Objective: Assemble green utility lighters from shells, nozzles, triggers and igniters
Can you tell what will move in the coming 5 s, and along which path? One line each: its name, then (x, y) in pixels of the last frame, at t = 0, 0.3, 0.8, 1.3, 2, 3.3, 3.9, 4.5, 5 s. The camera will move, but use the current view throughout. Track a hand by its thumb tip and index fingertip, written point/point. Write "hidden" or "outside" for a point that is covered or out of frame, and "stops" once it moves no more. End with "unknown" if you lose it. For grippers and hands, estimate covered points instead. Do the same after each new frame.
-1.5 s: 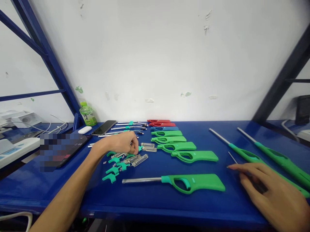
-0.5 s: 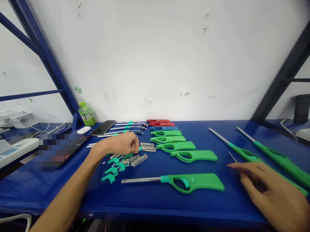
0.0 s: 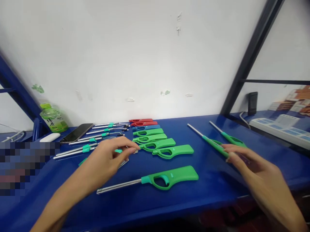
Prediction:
assembled green utility lighter: (157, 180) (157, 180) (159, 179) (157, 183) (154, 185) (154, 183) (154, 184) (151, 185) (151, 186)
small red-handled screwdriver: (240, 157) (264, 162) (201, 174) (206, 197) (230, 160) (213, 155) (206, 156) (199, 158) (200, 159)
left hand: (138, 148)/(139, 151) (150, 156)/(150, 161) (141, 175)/(144, 175) (142, 175)/(147, 175) (183, 173)/(190, 176) (189, 170)/(195, 174) (186, 181)/(190, 175) (177, 183)/(186, 172) (172, 187)/(187, 172)
right hand: (225, 152)/(224, 151) (243, 159)/(233, 155) (184, 176)/(182, 168) (192, 187)/(182, 177) (260, 136)/(255, 170) (220, 138)/(211, 140) (200, 147)/(197, 141) (202, 149)/(192, 142) (203, 150)/(194, 148)

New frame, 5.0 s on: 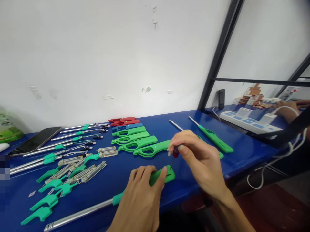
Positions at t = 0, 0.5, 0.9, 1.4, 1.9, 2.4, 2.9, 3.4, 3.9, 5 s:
assembled green utility lighter: (131, 190) (131, 190) (131, 190) (131, 191) (131, 191) (131, 190) (131, 190) (131, 190) (131, 190) (181, 173)
left hand: (153, 187)/(167, 169) (153, 188)/(167, 168) (152, 188)/(167, 169) (153, 187)/(168, 168) (153, 188)/(167, 168) (153, 188)/(167, 168) (153, 188)/(167, 169) (153, 188)/(167, 168) (153, 188)/(168, 169) (208, 198)/(216, 199)
right hand: (178, 146)/(168, 145) (175, 147)/(165, 135) (173, 148)/(170, 137) (175, 146)/(163, 136) (172, 149)/(167, 138) (176, 146)/(165, 136) (172, 149)/(164, 137) (172, 149)/(168, 137) (176, 147)/(165, 135) unknown

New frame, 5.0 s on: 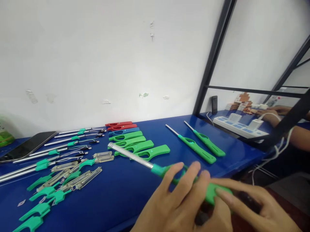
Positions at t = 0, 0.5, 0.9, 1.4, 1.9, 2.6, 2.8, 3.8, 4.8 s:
assembled green utility lighter: (175, 177) (217, 141) (211, 142) stops
green lighter shell base half: (153, 154) (153, 154) (153, 154) (153, 154) (153, 162) (152, 184) (149, 190) (144, 207) (145, 204)
green lighter shell cover half: (153, 151) (153, 151) (153, 151) (153, 151) (153, 159) (150, 166) (149, 172) (151, 169) (151, 169)
metal nozzle with teal collar and wires: (42, 165) (42, 165) (42, 165) (42, 165) (42, 165) (42, 165) (42, 165) (39, 168) (98, 220)
left hand: (200, 201)/(208, 201) (129, 178)/(138, 171) (131, 175)/(138, 172) (109, 191)/(115, 185) (108, 193)/(117, 180) (93, 188)/(105, 178) (40, 175)/(55, 168) (42, 166)/(47, 168) (88, 226)/(110, 199)

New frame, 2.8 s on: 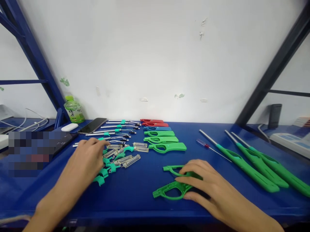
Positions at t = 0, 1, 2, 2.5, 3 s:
green lighter shell base half: (185, 188) (184, 202) (180, 200) stops
green lighter shell cover half: (187, 171) (194, 169) stops
metal nozzle with teal collar and wires: (101, 140) (99, 142) (141, 195) (143, 193) (142, 193)
left hand: (103, 146)/(108, 145) (102, 141)/(103, 143) (134, 197)/(151, 182) (135, 197)/(152, 187) (132, 194)/(156, 189)
right hand: (184, 196)/(174, 182) (189, 208)/(178, 196) (181, 209)/(172, 181) (181, 210)/(172, 193) (182, 209)/(173, 195)

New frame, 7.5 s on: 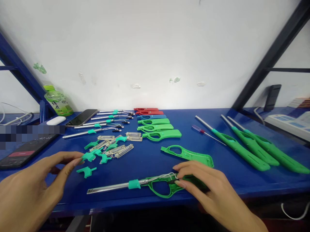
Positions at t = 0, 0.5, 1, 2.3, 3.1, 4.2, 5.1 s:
metal nozzle with teal collar and wires: (134, 184) (134, 185) (134, 185) (137, 183) (137, 183) (139, 181) (136, 183)
teal plastic trigger: (111, 167) (162, 186) (167, 184) (170, 183) (170, 185) (170, 185) (168, 183)
right hand: (178, 182)/(179, 183) (179, 181)/(180, 182) (178, 183)/(179, 185) (181, 184)/(182, 187) (183, 189)/(181, 192) (185, 173)/(173, 169) (178, 173)/(170, 179)

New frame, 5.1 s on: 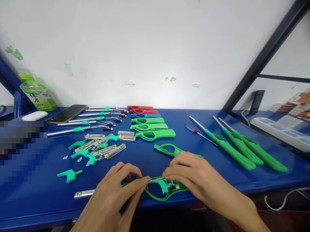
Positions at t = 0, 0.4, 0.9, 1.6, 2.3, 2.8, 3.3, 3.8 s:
green lighter shell base half: (169, 186) (169, 185) (171, 180) stops
left hand: (137, 184)/(153, 176) (137, 181)/(152, 176) (105, 157)/(114, 145) (97, 102)/(102, 107) (78, 140)/(85, 140) (78, 139)/(84, 140) (89, 148)/(94, 150) (111, 155)/(108, 157)
right hand: (171, 175)/(163, 181) (173, 173)/(167, 174) (189, 162)/(181, 151) unknown

